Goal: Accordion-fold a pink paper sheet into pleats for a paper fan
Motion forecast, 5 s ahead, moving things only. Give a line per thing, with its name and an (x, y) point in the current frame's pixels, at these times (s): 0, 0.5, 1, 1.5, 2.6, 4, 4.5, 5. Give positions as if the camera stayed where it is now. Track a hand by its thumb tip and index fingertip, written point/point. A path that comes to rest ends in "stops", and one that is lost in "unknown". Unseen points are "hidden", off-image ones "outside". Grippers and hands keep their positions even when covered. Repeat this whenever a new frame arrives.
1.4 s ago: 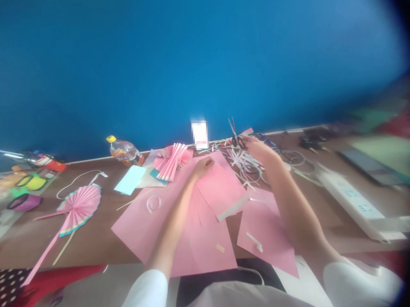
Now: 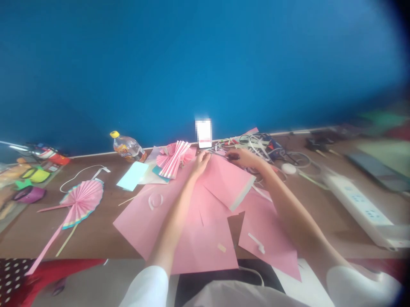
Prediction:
small pink paper sheet with taped edges: (227, 181) (226, 182) (227, 182) (226, 182) (223, 191) (224, 175) (222, 178) (223, 179)
black-handled scissors: (225, 155) (226, 156) (226, 157) (226, 157) (219, 154) (234, 143) (236, 148) hidden
left hand: (210, 154)/(211, 156) (211, 155)/(211, 156) (211, 155)/(211, 158) (212, 156)/(213, 157) (220, 163)/(218, 157) (207, 156)/(211, 155) (205, 156)/(208, 160) (211, 165)/(211, 154)
right hand: (232, 161)/(225, 157) (233, 161)/(226, 159) (232, 162)/(226, 160) (232, 163)/(225, 159) (223, 161)/(219, 149) (232, 150)/(233, 146) (239, 154)/(239, 150) (240, 158)/(239, 152)

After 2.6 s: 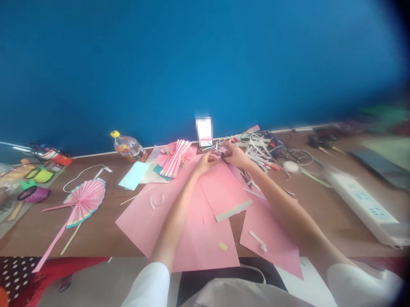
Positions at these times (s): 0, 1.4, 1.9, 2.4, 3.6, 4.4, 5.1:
small pink paper sheet with taped edges: (224, 189) (225, 174) (223, 176) (224, 177) (234, 183) stops
black-handled scissors: (220, 153) (234, 142) (237, 147) hidden hidden hidden hidden
left hand: (221, 161)/(219, 156) (208, 154)/(212, 153) (206, 155)/(209, 158) (212, 164)/(212, 153) (218, 160)/(217, 164) (218, 161)/(221, 162) (219, 163)/(221, 163)
right hand: (224, 159)/(220, 147) (233, 148)/(234, 144) (240, 152)/(240, 148) (241, 157)/(240, 151) (220, 155)/(218, 158) (219, 157)/(218, 161) (219, 159)/(218, 161)

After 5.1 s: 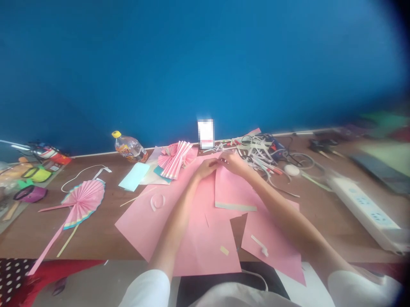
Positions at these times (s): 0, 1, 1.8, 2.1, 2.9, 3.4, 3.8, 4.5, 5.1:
left hand: (219, 165)/(222, 165) (219, 164)/(221, 165) (218, 161)/(218, 166) (215, 160)/(215, 165) (215, 164)/(219, 166) (216, 165)/(219, 167) (215, 166)/(218, 168) (216, 163)/(215, 169) (214, 162)/(215, 167)
right hand: (220, 161)/(219, 163) (222, 160)/(219, 163) (220, 161)/(214, 154) stops

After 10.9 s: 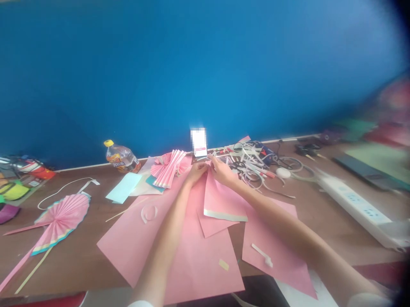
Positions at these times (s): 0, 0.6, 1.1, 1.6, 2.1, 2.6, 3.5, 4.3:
small pink paper sheet with taped edges: (225, 196) (225, 197) (225, 199) (226, 199) (225, 199) (222, 198) (223, 200) (219, 185)
right hand: (214, 167)/(207, 156) (215, 167)/(208, 157) (215, 168)/(207, 159) (214, 167)/(208, 158) (215, 168)/(207, 160) (213, 166)/(207, 160) (215, 168)/(206, 160) (230, 159)/(223, 158)

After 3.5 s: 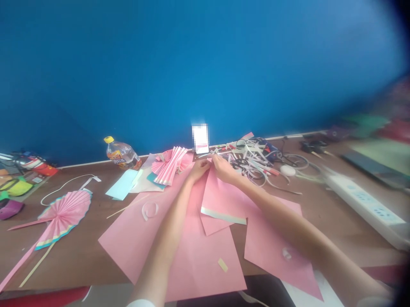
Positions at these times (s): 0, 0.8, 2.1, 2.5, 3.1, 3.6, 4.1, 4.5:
small pink paper sheet with taped edges: (225, 197) (220, 183) (221, 181) (222, 181) (224, 193) stops
white tape backing strip: hidden (220, 153) (248, 143) hidden hidden hidden hidden hidden
left hand: (211, 163)/(211, 167) (204, 157)/(205, 162) (203, 157)/(205, 162) (205, 157)/(208, 161) (188, 163)/(189, 164) unknown
right hand: (216, 165)/(208, 157) (232, 156)/(224, 155) (262, 140)/(257, 135) (227, 154)/(224, 155) (226, 162)/(220, 160) (224, 164)/(219, 163) (219, 159)/(216, 159) (212, 162)/(211, 160)

